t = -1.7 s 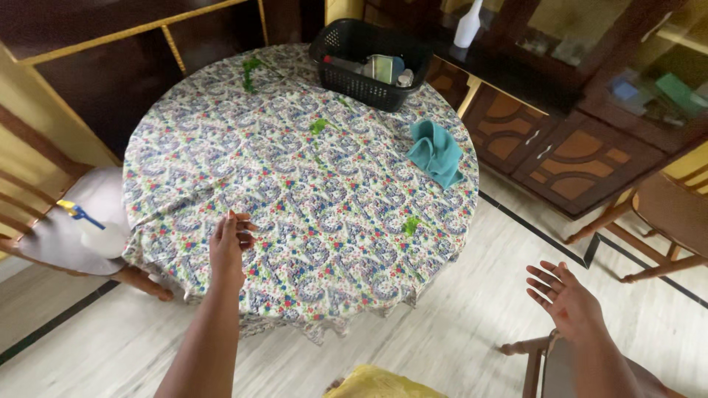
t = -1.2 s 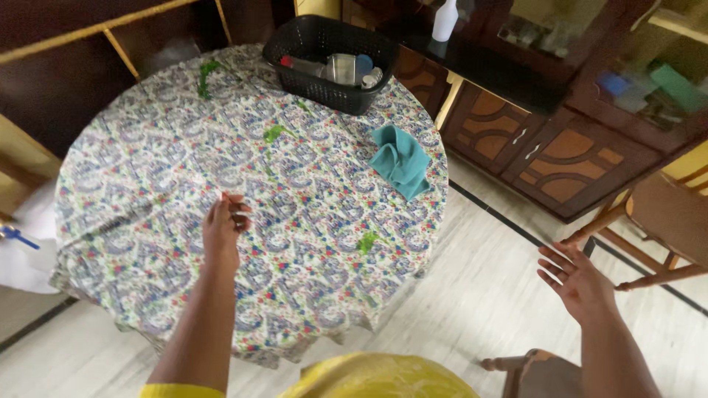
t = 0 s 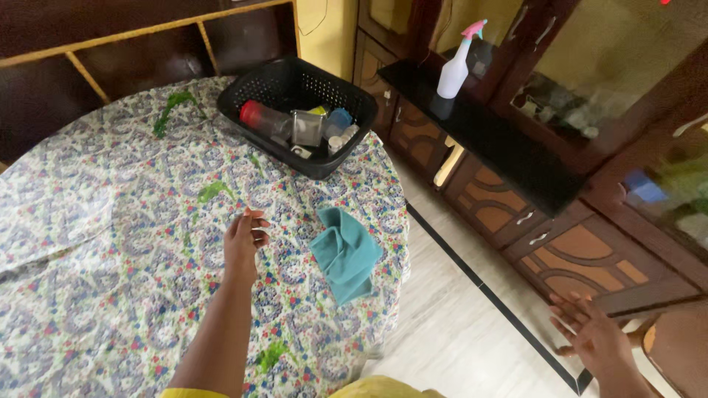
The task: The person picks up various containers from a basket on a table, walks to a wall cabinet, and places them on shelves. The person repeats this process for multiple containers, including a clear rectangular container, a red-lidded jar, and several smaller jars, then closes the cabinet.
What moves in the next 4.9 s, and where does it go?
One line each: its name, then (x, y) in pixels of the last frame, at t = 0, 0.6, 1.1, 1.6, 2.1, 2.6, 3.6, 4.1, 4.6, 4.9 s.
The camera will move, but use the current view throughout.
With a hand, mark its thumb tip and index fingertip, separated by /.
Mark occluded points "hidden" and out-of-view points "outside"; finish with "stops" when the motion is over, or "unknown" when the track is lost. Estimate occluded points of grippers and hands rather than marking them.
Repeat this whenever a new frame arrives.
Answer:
clear rectangular container with clip lid: (308, 128) (308, 128) (308, 128) (308, 128) (308, 128) (308, 105) (349, 153) (360, 303) (300, 394) outside
left hand: (245, 212)/(261, 217) (305, 170)/(312, 170) (311, 150)/(316, 152) (293, 129)/(297, 132) (302, 208)/(299, 205) (378, 225)/(368, 225) (363, 157)/(340, 183) (405, 318)/(372, 342) outside outside
right hand: (593, 301)/(569, 298) (572, 191)/(559, 190) (519, 136)/(509, 142) (459, 95)/(451, 103) (352, 73)/(347, 79) (318, 109)/(318, 103) (381, 125)/(376, 113) (371, 251)/(339, 262) (308, 339)/(279, 354) outside

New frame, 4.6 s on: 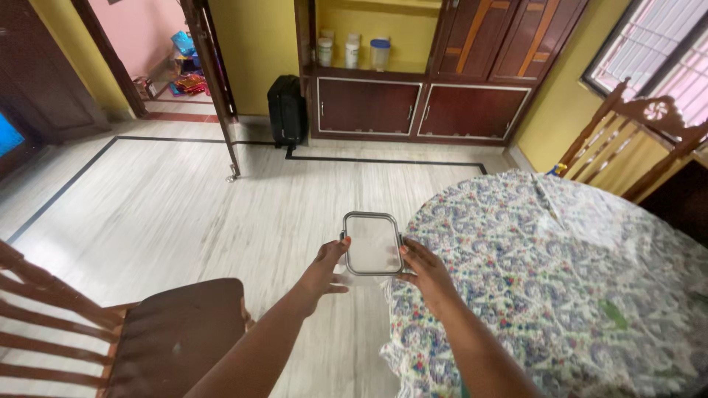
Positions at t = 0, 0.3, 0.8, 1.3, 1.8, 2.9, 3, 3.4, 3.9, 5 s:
clear rectangular container with clip lid: (372, 247) (352, 209) (333, 142) (351, 116) (367, 83) (372, 57) (376, 53) (389, 43) (391, 40) outside
left hand: (346, 238)/(341, 243) (328, 194)/(324, 207) (307, 119)/(310, 138) (327, 89)/(332, 110) (349, 59)/(351, 78) (357, 32)/(358, 47) (362, 29)/(363, 44) (379, 21)/(374, 35) (379, 20)/(375, 28) outside
right hand: (404, 248)/(402, 241) (381, 206)/(379, 197) (350, 131)/(353, 130) (360, 100)/(366, 103) (379, 64)/(384, 64) (381, 43)/(381, 52) (385, 41)/(385, 50) (397, 32)/(395, 42) (398, 31)/(395, 34) outside

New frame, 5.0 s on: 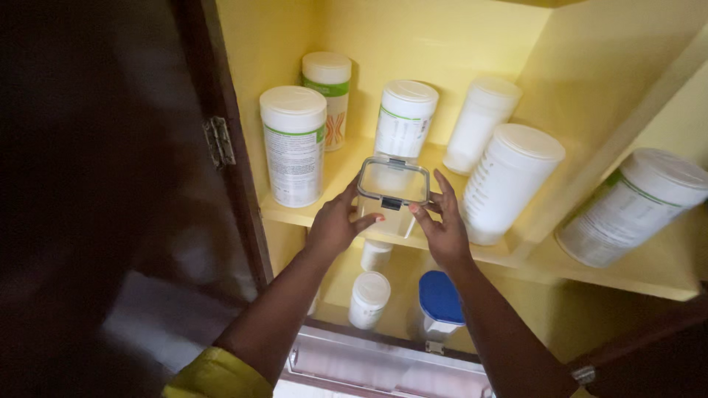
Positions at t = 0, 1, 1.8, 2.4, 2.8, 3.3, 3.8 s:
clear rectangular container with clip lid: (392, 196) (437, 245) (393, 191) (427, 91) (432, 49) (426, 53) (425, 53)
left hand: (384, 221)/(359, 172) (405, 268)/(404, 220) (381, 214)/(363, 172) (407, 122)/(385, 69) (425, 64)/(395, 18) (420, 70)/(390, 26) (419, 71)/(388, 26)
right hand: (413, 208)/(435, 175) (495, 245)/(479, 224) (409, 222)/(433, 182) (449, 128)/(482, 75) (454, 69)/(477, 23) (448, 70)/(470, 26) (445, 72)/(470, 24)

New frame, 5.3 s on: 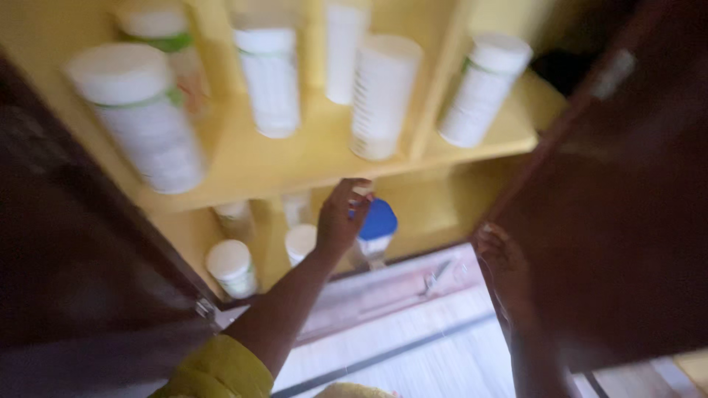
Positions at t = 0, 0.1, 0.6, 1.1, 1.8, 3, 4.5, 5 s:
left hand: (370, 197)/(367, 183) (368, 203)/(367, 191) (395, 289)/(393, 278) outside outside unknown
right hand: (483, 249)/(490, 229) (497, 269)/(503, 251) outside outside unknown

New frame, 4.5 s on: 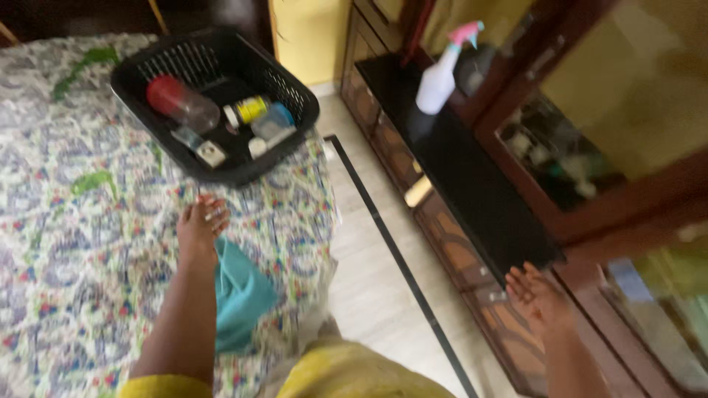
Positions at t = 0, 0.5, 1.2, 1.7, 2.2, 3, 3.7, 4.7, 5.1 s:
clear jar with red lid: (183, 104) (183, 104) (183, 104) (212, 42) (214, 9) (147, 160) (12, 390) outside outside
left hand: (198, 200)/(209, 199) (134, 144)/(146, 144) (132, 187)/(133, 185) (174, 254)/(168, 257) (166, 239)/(157, 244) (203, 150)/(130, 166) (93, 389)/outside outside outside
right hand: (531, 275)/(526, 267) (440, 174)/(436, 170) (303, 54)/(295, 49) (213, 47)/(225, 38) (223, 33)/(226, 20) (213, 164)/(150, 111) (42, 340)/outside outside outside

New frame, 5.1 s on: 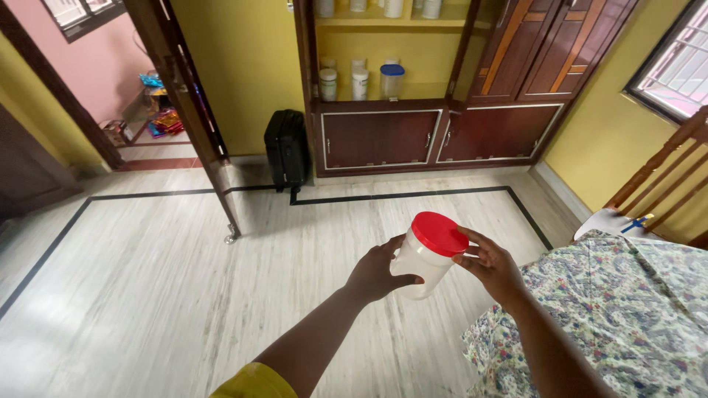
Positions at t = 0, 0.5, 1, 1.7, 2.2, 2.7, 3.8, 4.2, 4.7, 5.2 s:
clear jar with red lid: (427, 254) (458, 168) (428, 117) (401, 75) (413, 48) (415, 48) (413, 80) (411, 85) stops
left hand: (423, 286)/(406, 235) (454, 187)/(439, 153) (426, 134)/(412, 110) (399, 89)/(389, 72) (411, 59)/(403, 43) (365, 14)/(362, 12) (359, 15)/(354, 18) stops
right hand: (457, 257)/(457, 228) (483, 168)/(481, 150) (446, 114)/(447, 101) (413, 77)/(417, 65) (421, 49)/(426, 38) (423, 51)/(431, 44) (411, 87)/(423, 81) (408, 92)/(418, 85) stops

